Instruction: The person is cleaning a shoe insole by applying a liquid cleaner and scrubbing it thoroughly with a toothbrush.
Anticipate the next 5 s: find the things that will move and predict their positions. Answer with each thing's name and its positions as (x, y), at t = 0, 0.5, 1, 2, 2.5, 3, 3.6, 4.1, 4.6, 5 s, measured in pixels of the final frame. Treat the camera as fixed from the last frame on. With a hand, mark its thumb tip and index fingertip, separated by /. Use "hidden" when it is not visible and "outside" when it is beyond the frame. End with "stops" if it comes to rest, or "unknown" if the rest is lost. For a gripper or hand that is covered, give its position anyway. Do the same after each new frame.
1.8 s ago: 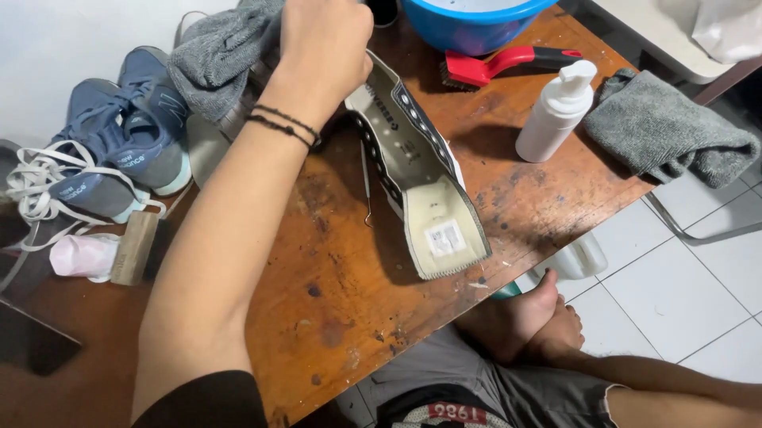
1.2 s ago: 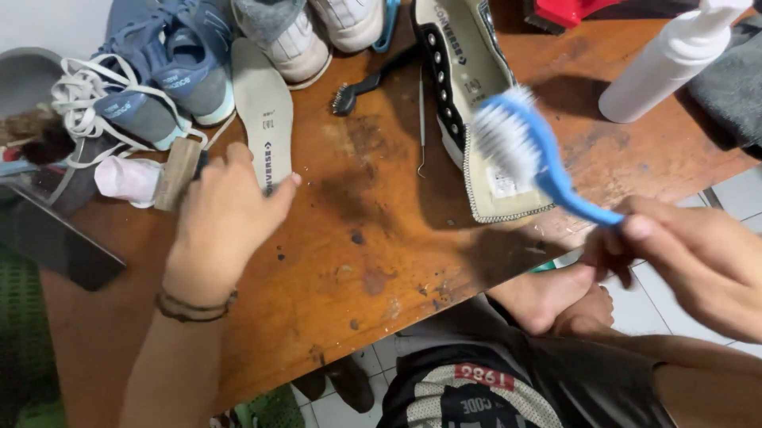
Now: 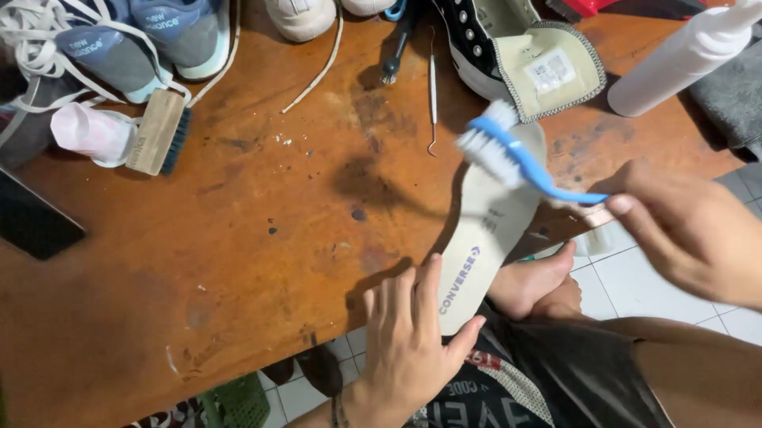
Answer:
beige Converse insole: (489, 226) (522, 194) (517, 213) (522, 213) (523, 212) (522, 216) (527, 213) stops
blue long-handled scrub brush: (595, 199) (398, 199) (369, 180) (369, 180) (369, 180) (369, 180) (369, 180) (386, 190) (625, 239) (638, 233)
white foam pump bottle: (679, 65) (679, 65) (679, 65) (565, 260) (568, 219) (611, 147) (685, 62) (677, 69) stops
left hand: (481, 317)/(433, 259) (509, 307)/(462, 286) (519, 303)/(487, 250) (516, 334)/(465, 283) (507, 332)/(454, 283) (517, 331)/(475, 272) (418, 290)/(446, 228) (493, 294)/(497, 278) (629, 405)/(632, 405) (513, 343)/(461, 263)
right hand: (613, 205)/(597, 205) (427, 202)/(420, 200) unknown

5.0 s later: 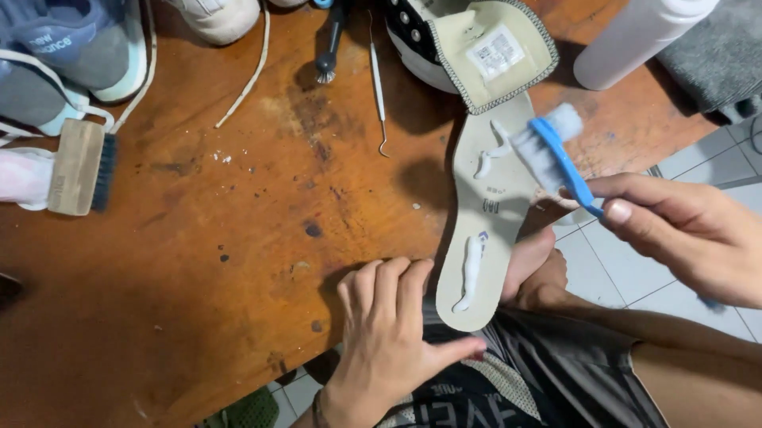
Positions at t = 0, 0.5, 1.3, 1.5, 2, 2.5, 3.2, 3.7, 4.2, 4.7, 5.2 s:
beige Converse insole: (489, 209) (489, 187) (492, 186) (490, 185) stops
blue long-handled scrub brush: (610, 215) (583, 217) (593, 188) (586, 186) (587, 171) (596, 189) (595, 196) (592, 198) (605, 211) (599, 221) (594, 238)
left hand: (488, 343)/(425, 267) (453, 293)/(415, 262) (454, 294)/(415, 260) (462, 292)/(413, 260) (460, 291)/(415, 264) (467, 296)/(416, 266) (469, 289)/(414, 270) (466, 291)/(414, 272) (462, 286)/(416, 267) stops
right hand: (609, 219)/(572, 198) (535, 293)/(529, 226) (558, 193)/(531, 183) (531, 233)/(499, 203) (554, 219)/(508, 192) (552, 229)/(506, 216) (558, 232)/(511, 205) (543, 222)/(499, 191) (576, 226)/(526, 215) (566, 235)/(533, 229) (559, 254)/(546, 248)

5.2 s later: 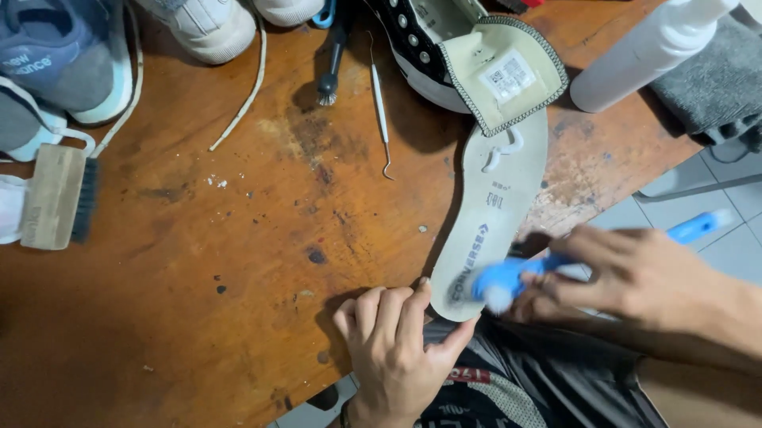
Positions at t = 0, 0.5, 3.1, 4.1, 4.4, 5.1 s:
blue long-handled scrub brush: (601, 257) (742, 103) (739, 294) (716, 148) (725, 146) (723, 149)
white foam pump bottle: (645, 56) (645, 56) (415, 302) (464, 190) (412, 66) (431, 47)
black Converse sneaker: (449, 45) (449, 45) (449, 45) (449, 45) (489, 9) (451, 26)
left hand: (477, 308)/(426, 292) (479, 308)/(424, 285) (486, 304)/(474, 251) (554, 191)/(568, 117) (532, 49)/outside (528, 19)/outside
right hand: (565, 271)/(553, 267) (705, 112)/(719, 68) (683, 197)/(719, 202) (660, 152)/(686, 143) (655, 151)/(693, 146) (659, 149)/(650, 159)

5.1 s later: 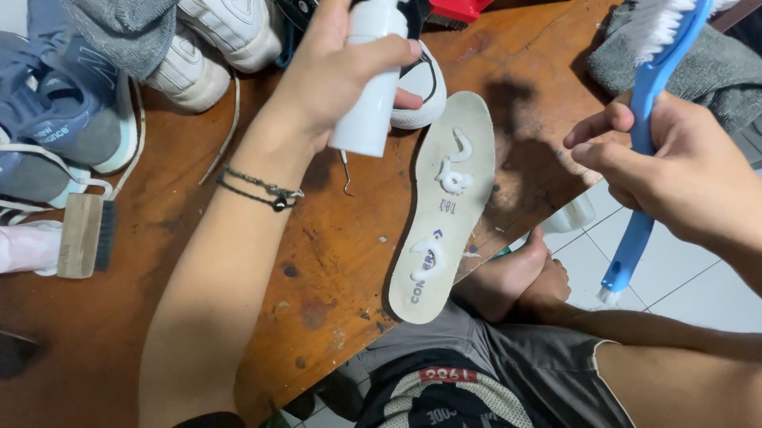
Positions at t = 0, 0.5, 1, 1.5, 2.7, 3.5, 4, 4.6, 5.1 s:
beige Converse insole: (446, 208) (446, 208) (446, 208) (446, 208) (459, 214) stops
blue long-handled scrub brush: (643, 143) (639, 146) (629, 152) (566, 154) (578, 165) (570, 165) (560, 175) (583, 143) (583, 139)
white foam pump bottle: (370, 76) (409, 172) (400, 208) (300, 223) (301, 240) stops
left hand: (416, 51)/outside (452, 173)/(459, 109) (433, 212)/(450, 151) (336, 234)/(262, 191) (414, 311)/(420, 313) (446, 321)/(388, 257) (434, 309)/(389, 255) (433, 316)/(389, 256) (431, 310)/(387, 255)
right hand: (584, 148)/(580, 158) (573, 152)/(591, 153) (574, 160)/(605, 149) (527, 158)/(523, 137) (535, 171)/(528, 165) (524, 183)/(515, 178) (510, 205)/(506, 176) (522, 170)/(506, 160) (520, 165)/(492, 150)

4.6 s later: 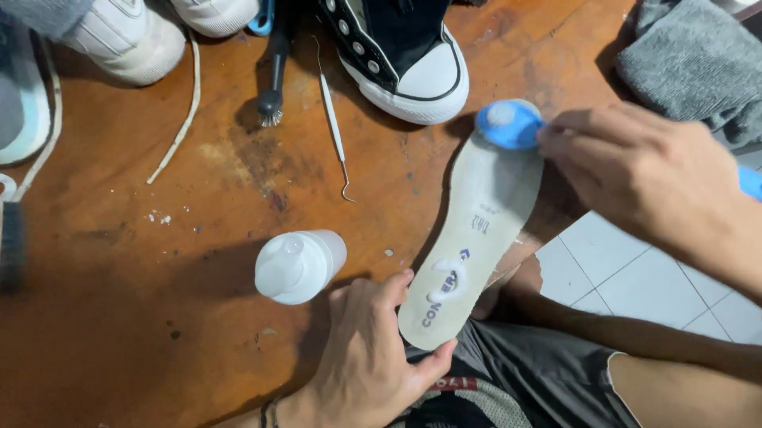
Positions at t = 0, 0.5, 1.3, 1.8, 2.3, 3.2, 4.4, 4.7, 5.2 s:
blue long-handled scrub brush: (631, 151) (632, 146) (652, 154) (664, 151) (663, 152) (651, 183) (659, 175) (660, 161) (652, 196)
right hand: (555, 176)/(536, 164) (553, 170)/(521, 151) (580, 167)/(564, 152) (583, 159)/(572, 145) (582, 154)/(572, 139) (578, 174)/(561, 158) (578, 164)/(568, 146) (577, 155)/(567, 133) (578, 189)/(564, 171)

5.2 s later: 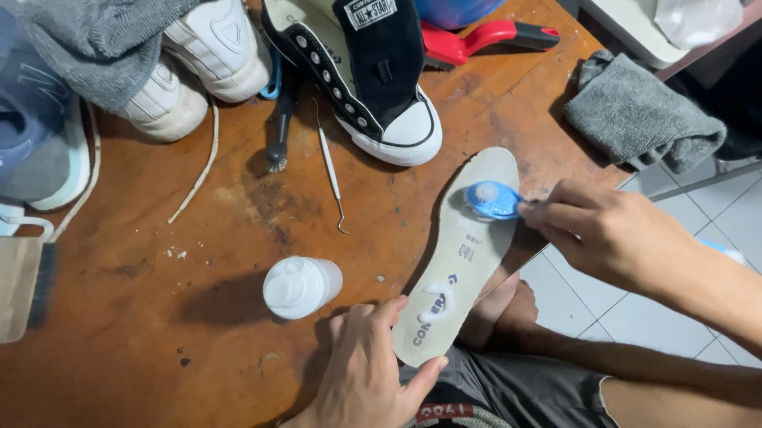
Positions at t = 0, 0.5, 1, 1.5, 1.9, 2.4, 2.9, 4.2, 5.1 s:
blue long-handled scrub brush: (601, 222) (588, 220) (589, 201) (554, 238) (566, 193) (543, 218) (542, 242) (592, 229) (579, 275)
right hand: (540, 219)/(527, 204) (529, 232)/(500, 224) (514, 208)/(501, 200) (506, 230)/(479, 218) (505, 200)/(487, 188) (498, 218)/(471, 202) (505, 241)/(469, 231) (533, 245)/(500, 217) (534, 269)/(495, 246)

